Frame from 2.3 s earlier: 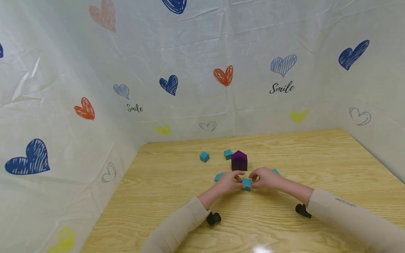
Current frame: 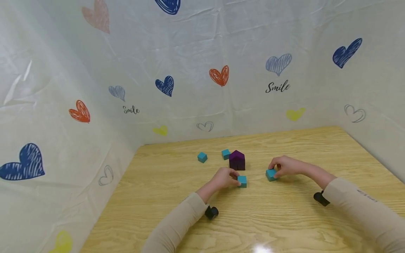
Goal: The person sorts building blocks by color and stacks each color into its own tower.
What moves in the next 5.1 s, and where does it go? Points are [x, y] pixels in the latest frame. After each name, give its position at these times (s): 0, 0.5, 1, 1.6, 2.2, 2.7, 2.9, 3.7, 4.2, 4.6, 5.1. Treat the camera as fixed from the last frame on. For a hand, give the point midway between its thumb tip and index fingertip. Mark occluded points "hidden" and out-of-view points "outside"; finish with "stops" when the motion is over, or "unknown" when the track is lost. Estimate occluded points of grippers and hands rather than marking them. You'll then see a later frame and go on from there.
teal cube block: [271, 175] [263, 179] [254, 181] stops
left hand: [239, 182] [239, 182] [239, 182] [240, 181] [240, 181] [240, 180] [240, 181] [234, 167] [201, 151] [199, 156] [199, 159]
right hand: [271, 176] [263, 179] [254, 181] [250, 181] [250, 181] [252, 179] [253, 181] stops

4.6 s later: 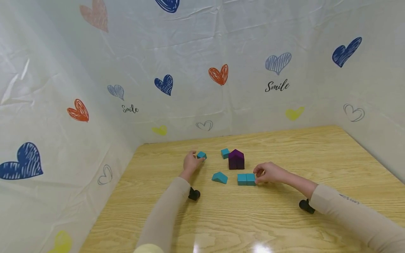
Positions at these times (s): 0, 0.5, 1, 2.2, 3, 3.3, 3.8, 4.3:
teal cube block: [201, 156] [201, 156] [204, 156] [245, 172] [251, 174] stops
left hand: [198, 156] [198, 158] [200, 158] [242, 174] [249, 174] [248, 175] [249, 175] [245, 174]

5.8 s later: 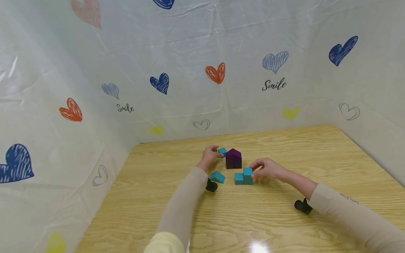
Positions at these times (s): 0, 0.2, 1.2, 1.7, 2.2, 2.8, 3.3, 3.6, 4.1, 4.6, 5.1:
teal cube block: [222, 152] [223, 152] [218, 148] [215, 153] [220, 158] [231, 167] [238, 172] stops
left hand: [220, 151] [220, 152] [214, 150] [211, 153] [217, 158] [228, 168] [236, 172] stops

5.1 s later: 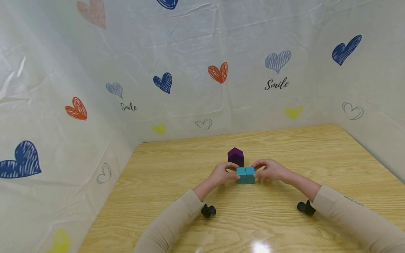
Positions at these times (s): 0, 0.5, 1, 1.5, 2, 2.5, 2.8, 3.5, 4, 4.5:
teal triangular block: [221, 177] [221, 177] [221, 177] [220, 176] [220, 175] [222, 170] [225, 165] [241, 164] [246, 168] [247, 169]
left hand: [239, 173] [236, 171] [218, 172] [218, 176] [217, 176] [219, 171] [223, 166] [239, 164] [245, 168] [244, 170]

